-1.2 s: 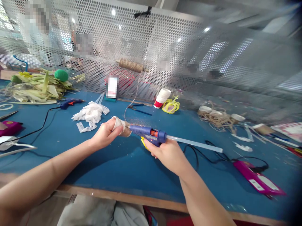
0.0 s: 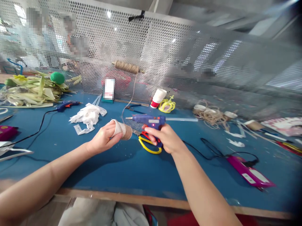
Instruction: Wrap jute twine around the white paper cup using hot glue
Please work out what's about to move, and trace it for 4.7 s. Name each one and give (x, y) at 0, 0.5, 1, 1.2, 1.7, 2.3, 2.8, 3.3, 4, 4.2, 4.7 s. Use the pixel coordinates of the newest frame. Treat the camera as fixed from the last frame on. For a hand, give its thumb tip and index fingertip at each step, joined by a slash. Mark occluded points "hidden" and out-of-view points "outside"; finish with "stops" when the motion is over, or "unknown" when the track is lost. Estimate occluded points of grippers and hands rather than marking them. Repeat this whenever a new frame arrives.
twine-wrapped white paper cup: (122, 131) (122, 131) (132, 147) (133, 147) (133, 153) (127, 142) (130, 145) (130, 145) (122, 129) (124, 130) (121, 133)
jute twine strand: (124, 110) (124, 110) (124, 110) (120, 123) (120, 126) (139, 128) (137, 126) (131, 123) (127, 115) (124, 113) (124, 113)
left hand: (121, 133)/(117, 140) (122, 133)/(117, 140) (130, 156)/(134, 156) (130, 154)/(130, 156) (130, 158)/(128, 164) (127, 135)/(127, 142) (128, 142)/(128, 149) (126, 143)/(126, 150) (118, 125)/(122, 131) (123, 130)/(124, 132) (122, 127)/(125, 130)
right hand: (145, 127)/(146, 130) (146, 117)/(150, 124) (123, 118)/(117, 139) (124, 128)/(121, 129) (120, 141)/(120, 141) (145, 115)/(146, 118) (136, 118)/(138, 121) (130, 123)/(132, 126) (133, 121)/(131, 127) (131, 130)/(128, 124) (127, 141)/(126, 129)

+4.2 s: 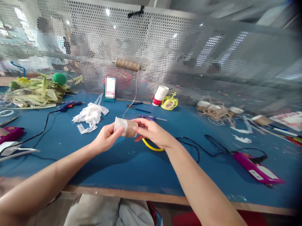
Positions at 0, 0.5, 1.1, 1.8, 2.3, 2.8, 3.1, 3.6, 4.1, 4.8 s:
twine-wrapped white paper cup: (126, 128) (123, 131) (125, 131) (127, 133) (126, 138) (125, 129) (125, 124) (123, 124) (123, 124) (127, 127)
blue hot glue gun with long glue stick: (149, 118) (149, 118) (149, 118) (150, 118) (151, 117) (154, 116) (154, 123) (149, 126) (149, 129) (152, 125)
left hand: (125, 128)/(127, 130) (124, 125)/(127, 128) (125, 133)/(128, 131) (128, 135)/(126, 139) (126, 130)/(114, 140) unknown
right hand: (133, 128)/(130, 122) (130, 140)/(129, 127) (130, 134)/(131, 126) (143, 120)/(143, 117) (151, 122)/(152, 120) (149, 127)/(149, 129) (147, 129)/(146, 126) (146, 131)/(143, 129) (146, 134)/(143, 134) (147, 131)/(146, 128)

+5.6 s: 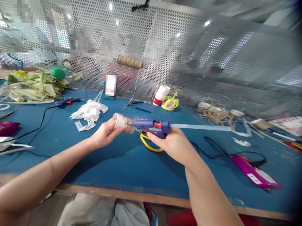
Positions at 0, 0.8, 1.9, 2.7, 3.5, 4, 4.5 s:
twine-wrapped white paper cup: (124, 124) (123, 124) (127, 127) (132, 135) stops
blue hot glue gun with long glue stick: (153, 127) (151, 128) (156, 112) (153, 120) stops
jute twine strand: (127, 104) (127, 104) (127, 104) (127, 104) (141, 119) (139, 118) (132, 117)
left hand: (122, 128)/(125, 129) (123, 127)/(126, 127) (124, 133)/(126, 135) (128, 142)/(129, 145) (129, 134)/(127, 139) (129, 139)/(128, 144) (128, 139)/(128, 142)
right hand: (148, 132)/(145, 131) (147, 134)/(145, 134) (151, 118)/(151, 119) (131, 114)/(121, 129) (141, 114)/(141, 114) (136, 116)/(136, 117) (129, 123)/(129, 124)

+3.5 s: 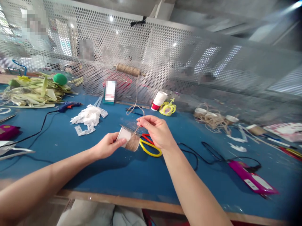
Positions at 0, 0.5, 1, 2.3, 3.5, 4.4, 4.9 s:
twine-wrapped white paper cup: (128, 139) (131, 142) (130, 141) (124, 137) (125, 142) (122, 133) (121, 132)
blue hot glue gun with long glue stick: (151, 126) (151, 126) (151, 126) (151, 126) (149, 125) (147, 132) (146, 134)
jute twine strand: (139, 125) (137, 124) (130, 122) (128, 114) stops
left hand: (128, 139)/(126, 144) (128, 144)/(127, 149) (126, 144)/(127, 147) (126, 138)/(127, 135) (127, 138)/(123, 146) (121, 131)/(119, 140) (121, 130)/(121, 137)
right hand: (139, 120)/(139, 120) (135, 121)/(134, 122) (128, 128)/(128, 129) (132, 132)/(129, 132) (149, 121)/(149, 122) (141, 140)/(145, 146) (141, 142)/(141, 144)

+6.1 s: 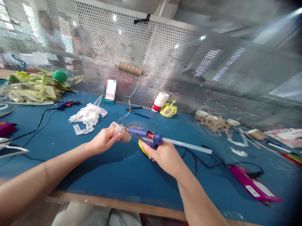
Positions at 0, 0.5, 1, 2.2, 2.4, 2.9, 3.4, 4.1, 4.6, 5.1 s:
twine-wrapped white paper cup: (121, 132) (119, 131) (122, 133) (119, 133) (119, 132) (120, 133) (122, 135) (123, 135) (121, 133) (127, 138)
blue hot glue gun with long glue stick: (146, 136) (143, 140) (148, 136) (145, 140) (144, 141) (147, 139) (149, 136) (151, 137) (152, 121) (150, 127)
left hand: (121, 133)/(120, 140) (119, 127)/(118, 134) (121, 135)/(122, 138) (119, 129)/(120, 134) (119, 128)/(119, 134) (119, 130)/(120, 135) (120, 135)/(116, 142) (121, 135)/(117, 142) (119, 131)/(117, 137) (122, 143)/(123, 146)
right hand: (142, 143)/(145, 151) (139, 146)/(143, 154) (143, 142)/(145, 148) (141, 146)/(146, 156) (140, 147)/(144, 155) (142, 145)/(147, 154) (142, 142)/(146, 148) (144, 144)/(148, 150) (150, 121)/(151, 128) (131, 120)/(128, 136)

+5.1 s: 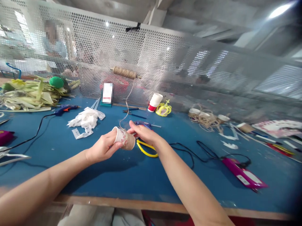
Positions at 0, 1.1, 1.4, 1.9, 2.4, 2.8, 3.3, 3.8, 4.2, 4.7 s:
twine-wrapped white paper cup: (125, 139) (128, 148) (128, 146) (120, 134) (122, 136) (121, 136) (122, 136) (122, 140) (125, 144) (124, 144)
jute twine strand: (125, 117) (134, 128) (131, 125) (126, 116) stops
left hand: (121, 144)/(122, 147) (124, 143)/(122, 153) (123, 143)/(122, 152) (116, 129)/(121, 133) (121, 132)/(123, 135) (122, 132)/(124, 132) (123, 135)/(125, 135) (124, 139)/(125, 138) (126, 147)/(127, 144) (126, 146)/(124, 145)
right hand: (128, 121)/(127, 137) (132, 123)/(127, 127) (125, 128)/(122, 133) (132, 121)/(124, 133) (126, 142)/(127, 130) (128, 136)/(128, 126) (128, 136)/(130, 129) (128, 138)/(127, 134) (131, 134)/(120, 134) (147, 117)/(139, 123)

